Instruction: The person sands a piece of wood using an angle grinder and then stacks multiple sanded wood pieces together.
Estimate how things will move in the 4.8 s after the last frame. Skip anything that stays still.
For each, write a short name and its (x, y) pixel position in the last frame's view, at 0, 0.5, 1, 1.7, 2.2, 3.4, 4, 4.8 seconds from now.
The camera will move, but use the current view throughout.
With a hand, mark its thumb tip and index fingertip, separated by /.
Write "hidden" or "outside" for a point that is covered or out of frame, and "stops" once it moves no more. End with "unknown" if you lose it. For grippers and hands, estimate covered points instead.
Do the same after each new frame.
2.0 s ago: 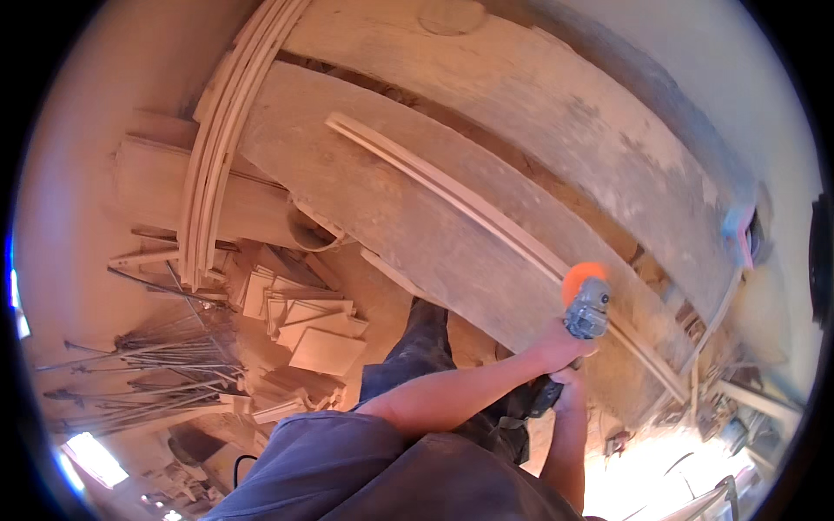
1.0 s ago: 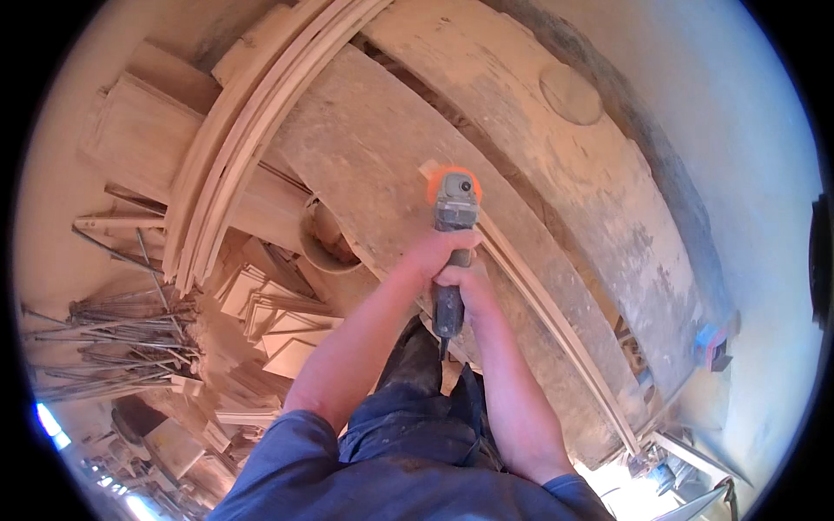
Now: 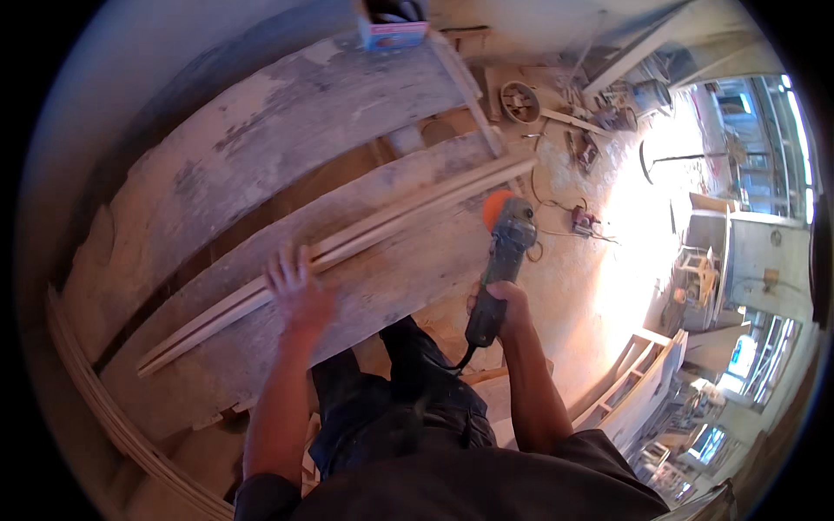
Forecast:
angle grinder with orange disc: (503, 263) (513, 300) (419, 305) (177, 389) (177, 391) (403, 272) (359, 299) (337, 305)
long grooved wooden strip: (323, 255) (330, 237) (320, 254) stops
left hand: (326, 280)/(302, 246) (292, 284)/(289, 241) (388, 314)/(358, 292) (177, 382)/(186, 380) (177, 387)/(186, 384) (420, 278)/(411, 279) (377, 306)/(374, 307) (350, 317)/(350, 319)
right hand: (491, 288)/(479, 283) (506, 327)/(495, 322) (422, 340)/(409, 318) (204, 414)/(200, 402) (205, 420)/(202, 408) (411, 332)/(397, 322) (373, 362)/(361, 346) (364, 362)/(350, 342)

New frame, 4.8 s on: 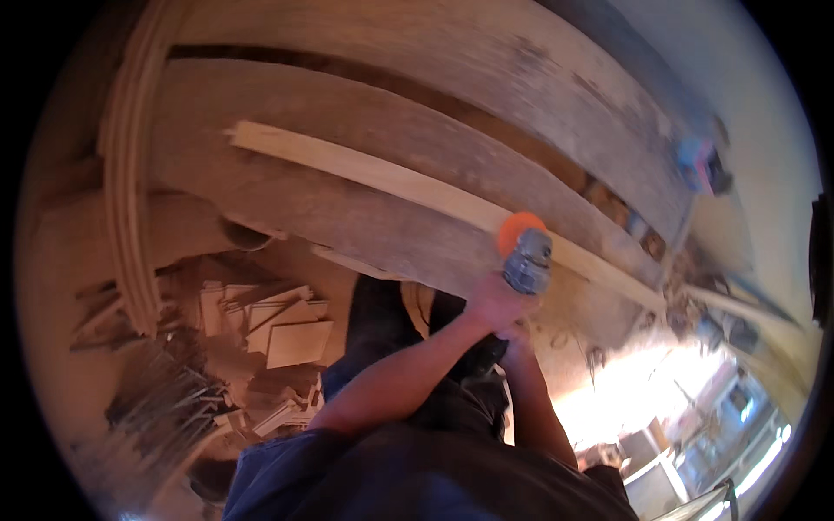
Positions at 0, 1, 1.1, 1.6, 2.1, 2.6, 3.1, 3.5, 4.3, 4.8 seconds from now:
angle grinder with orange disc: (524, 279) (357, 187) (345, 181) (280, 155) (367, 199) (550, 292) (573, 303) (576, 302) (644, 338) (641, 336)
left hand: (539, 302)/(519, 295) (373, 194)/(371, 198) (359, 184)/(359, 189) (295, 154)/(299, 163) (386, 205)/(384, 205) (566, 306)/(556, 303) (583, 316)/(572, 313) (589, 315)/(581, 311) (647, 348)/(639, 342) (649, 347)/(640, 342)
right hand: (498, 332)/(491, 305) (344, 247)/(344, 221) (334, 243)/(335, 218) (278, 209)/(278, 201) (362, 263)/(360, 253) (530, 338)/(527, 318) (558, 349)/(552, 334) (565, 347)/(559, 328) (628, 367)/(624, 357) (626, 366)/(623, 357)

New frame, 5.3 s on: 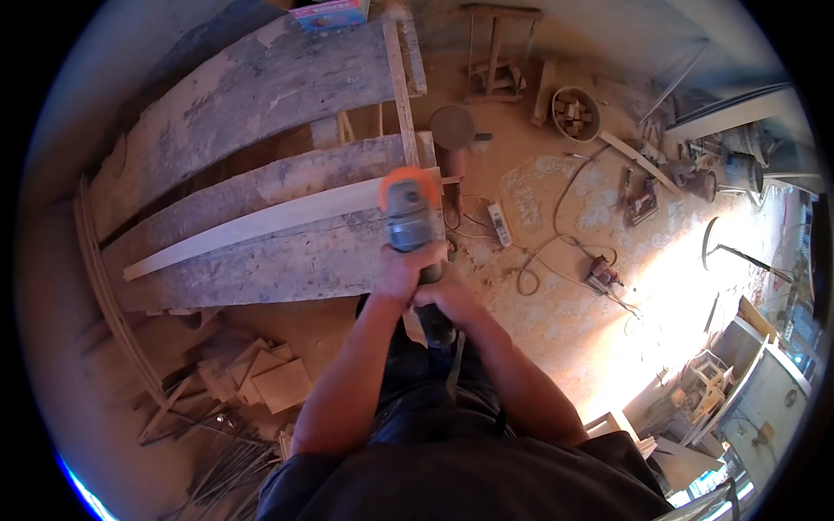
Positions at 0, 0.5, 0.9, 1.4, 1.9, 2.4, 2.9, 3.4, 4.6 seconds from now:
angle grinder with orange disc: (416, 238) (478, 226) (359, 249) (425, 229) (274, 261) (268, 266) (466, 235) (254, 252) (148, 352)
left hand: (443, 247)/(438, 248) (499, 244)/(485, 239) (383, 249)/(387, 251) (448, 238)/(441, 233) (282, 264)/(290, 264) (276, 271)/(283, 270) (470, 258)/(461, 251) (254, 265)/(263, 262) (144, 347)/(150, 346)
right hand: (416, 296)/(415, 277) (461, 286)/(454, 266) (373, 298)/(376, 282) (421, 288)/(415, 272) (283, 309)/(285, 299) (275, 314)/(276, 300) (450, 286)/(440, 271) (269, 303)/(269, 292) (198, 270)/(189, 236)

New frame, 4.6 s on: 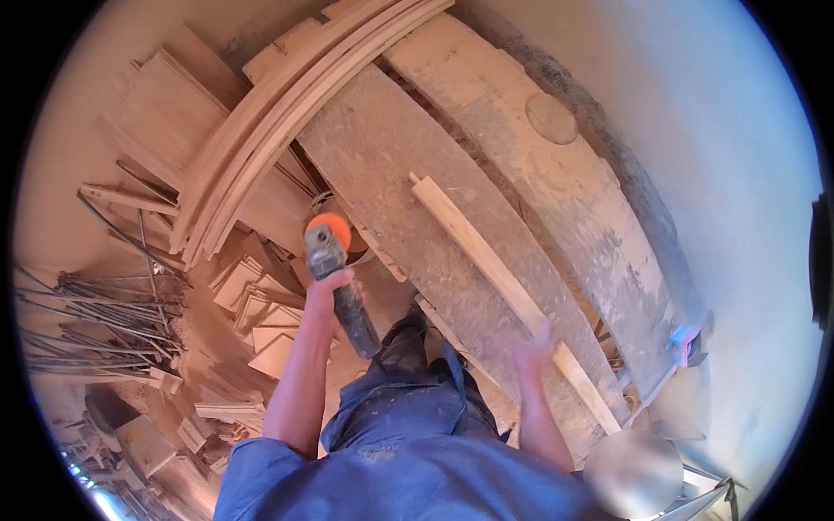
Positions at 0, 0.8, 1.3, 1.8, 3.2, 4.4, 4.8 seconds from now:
angle grinder with orange disc: (338, 279) (338, 373) (363, 365) (484, 279) (512, 321) (504, 324) (540, 353)
left hand: (346, 274)/(348, 277) (338, 358)/(338, 356) (370, 350)/(368, 348) (497, 286)/(489, 285) (526, 331)/(519, 331) (519, 338)/(513, 338) (550, 365)/(540, 357)
right hand: (512, 336)/(543, 317) (549, 353)/(563, 334) (567, 350)/(580, 334) (479, 322)/(468, 320) (486, 367)/(486, 358) (486, 378)/(487, 368) (504, 392)/(499, 383)

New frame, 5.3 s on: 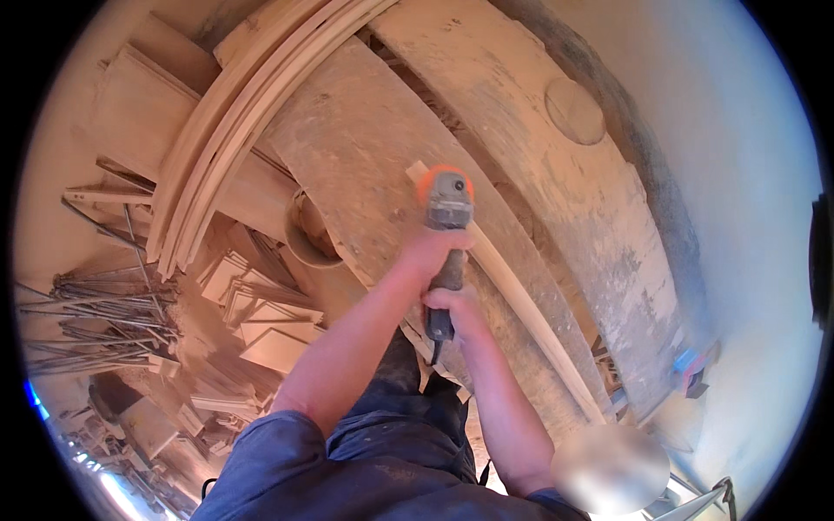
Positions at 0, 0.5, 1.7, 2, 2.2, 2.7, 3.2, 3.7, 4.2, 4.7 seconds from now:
angle grinder with orange disc: (448, 232) (445, 253) (561, 433) (552, 414) (549, 409) (576, 446) (591, 468) (592, 466) (592, 470) (588, 471)
left hand: (467, 244)/(460, 246) (461, 257)/(452, 257) (564, 443)/(558, 439) (559, 421)/(553, 419) (563, 415)/(555, 416) (583, 453)/(577, 452) (592, 474)/(588, 471) stops
right hand: (429, 303)/(427, 296) (424, 319)/(422, 310) (530, 468)/(530, 460) (526, 455)/(526, 445) (520, 447)/(519, 435) (548, 476)/(549, 467) (568, 492)/(567, 485) (568, 489)/(569, 479) (568, 492)/(568, 484) (563, 493)/(563, 485)

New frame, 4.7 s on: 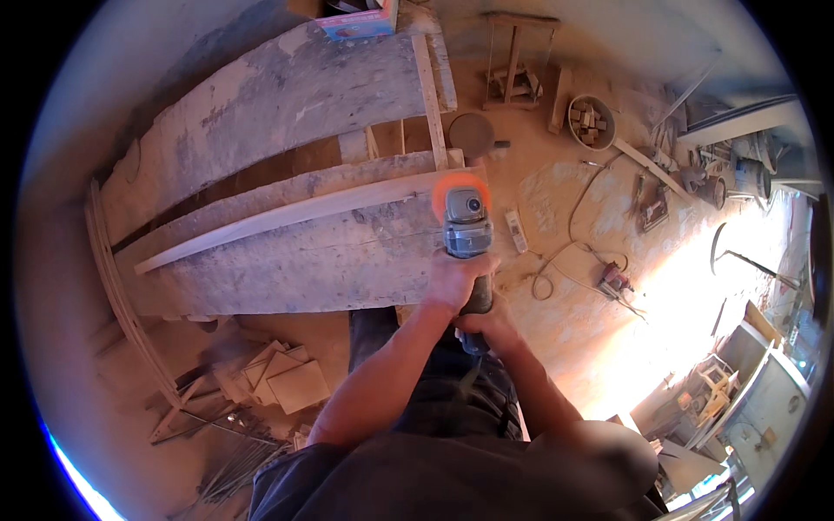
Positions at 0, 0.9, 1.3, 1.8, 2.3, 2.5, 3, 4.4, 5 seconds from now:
angle grinder with orange disc: (469, 251) (485, 244) (436, 237) (452, 247) (463, 256) (419, 256) (468, 234) (220, 274) (388, 254)
left hand: (483, 257)/(479, 256) (506, 252)/(497, 246) (460, 244)/(456, 243) (475, 254)/(469, 254) (480, 265)/(474, 263) (450, 263)/(447, 261) (489, 242)/(481, 241) (227, 264)/(235, 268) (402, 262)/(399, 256)
right hand: (452, 323)/(454, 307) (467, 312)/(467, 298) (434, 311)/(438, 298) (444, 321)/(445, 306) (447, 330)/(449, 315) (428, 326)/(430, 307) (451, 305)/(452, 295) (241, 318)/(245, 308) (373, 321)/(374, 309)

